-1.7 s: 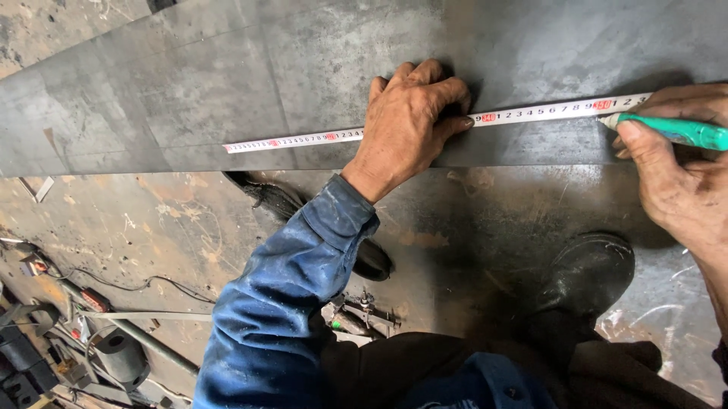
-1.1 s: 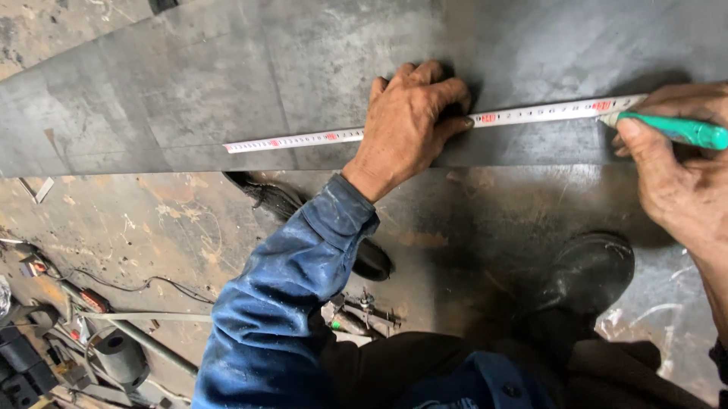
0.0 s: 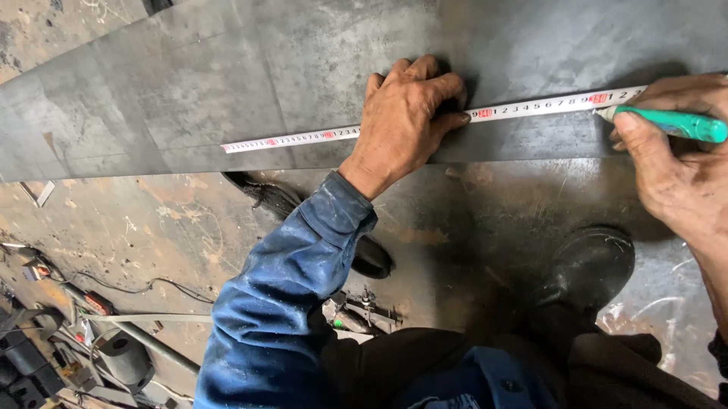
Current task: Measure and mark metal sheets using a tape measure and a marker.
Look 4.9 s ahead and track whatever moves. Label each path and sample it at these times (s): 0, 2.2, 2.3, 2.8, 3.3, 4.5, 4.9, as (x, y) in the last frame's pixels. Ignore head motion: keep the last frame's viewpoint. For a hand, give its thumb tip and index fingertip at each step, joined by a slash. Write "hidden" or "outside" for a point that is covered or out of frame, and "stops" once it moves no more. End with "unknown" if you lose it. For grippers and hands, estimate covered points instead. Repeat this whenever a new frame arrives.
white measuring tape strip: (478, 115) (327, 171) (320, 169) (312, 175) (297, 179) stops
green marker pen: (665, 122) hidden hidden hidden (358, 193) (311, 193) (314, 193)
left hand: (461, 122)/(457, 103) (271, 173)/(266, 164) (270, 172)/(265, 163) (275, 170)/(275, 162) (268, 172)/(275, 162) (272, 172)/(268, 157) (273, 170)/(272, 156)

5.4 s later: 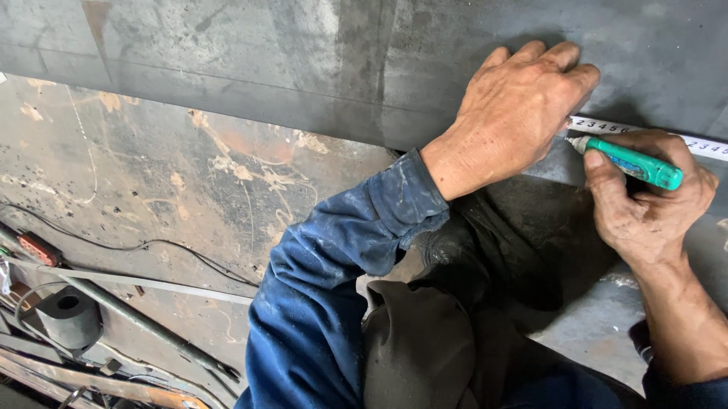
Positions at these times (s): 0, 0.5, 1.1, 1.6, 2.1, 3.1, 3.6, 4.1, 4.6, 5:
white measuring tape strip: (622, 131) (623, 132) (623, 131) (627, 133) (711, 138) (716, 138) (702, 141) (701, 143) (702, 143) outside
green marker pen: (627, 160) (629, 161) (631, 159) (629, 162) (629, 154) (626, 157) (625, 164) (627, 164) (627, 162) (698, 144)
left hand: (556, 110)/(578, 88) (557, 110)/(578, 89) (556, 107)/(577, 88) (560, 111)/(580, 86) (570, 122)/(572, 106) (578, 126)/(577, 110) (576, 130)/(577, 113) (576, 131)/(576, 113) (576, 129)/(574, 113) (573, 135)/(589, 102)
right hand: (597, 158)/(616, 157) (599, 158)/(613, 150) (599, 155)/(615, 156) (592, 156)/(611, 150) (599, 144)/(615, 144) (598, 149)/(616, 147) (599, 151)/(621, 153) (598, 151)/(622, 151) (596, 154)/(615, 153) (661, 132)/(670, 122)

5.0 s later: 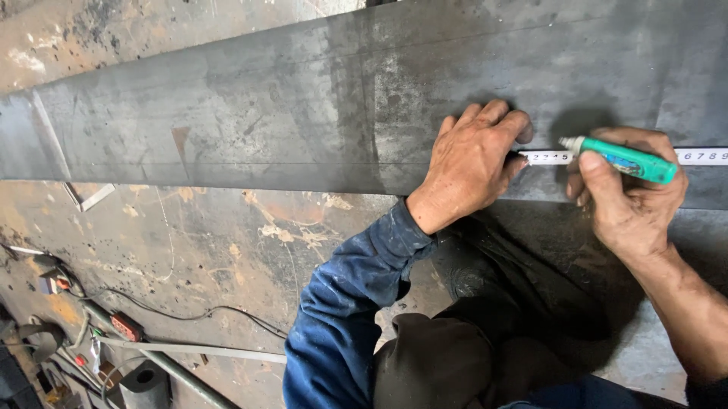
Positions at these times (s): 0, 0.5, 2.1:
white measuring tape strip: (682, 157) (714, 143) (717, 140)
green marker pen: (622, 158) (592, 154) (587, 152)
left hand: (522, 165)/(525, 137) (524, 162)/(519, 131) (523, 162)/(513, 127)
right hand: (588, 153)/(596, 144) (566, 157)/(584, 139) (571, 154)/(584, 130)

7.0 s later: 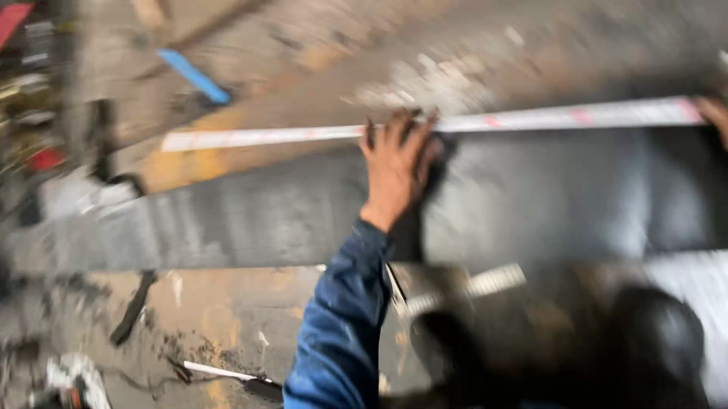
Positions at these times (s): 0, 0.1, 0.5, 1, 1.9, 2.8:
white measuring tape strip: (449, 125) (461, 131) (521, 120) (571, 117) (568, 116) (556, 124)
left hand: (437, 151)/(431, 121) (455, 141)/(453, 118) (505, 128)/(506, 120) (542, 124)/(542, 114) (545, 123)/(541, 113) (534, 130)/(531, 120)

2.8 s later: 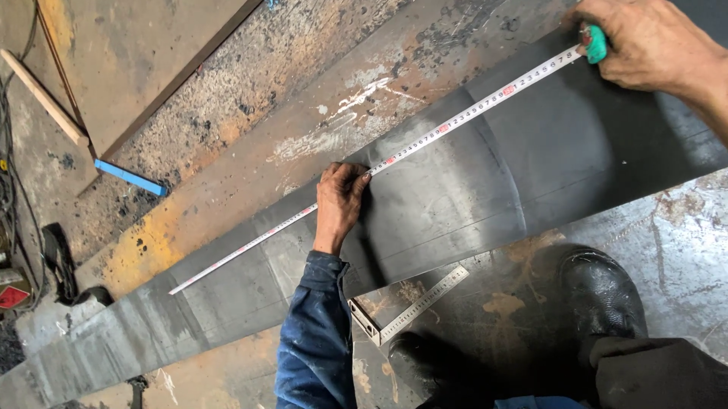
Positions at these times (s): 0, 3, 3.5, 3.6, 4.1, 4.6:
white measuring tape strip: (375, 170) (351, 204) (350, 207) (352, 209) (355, 208) (354, 215)
green marker pen: (594, 41) hidden hidden hidden (418, 176) (418, 191)
left hand: (368, 178)/(363, 170) (346, 207)/(338, 201) (348, 208)/(342, 202) (349, 208)/(343, 204) stops

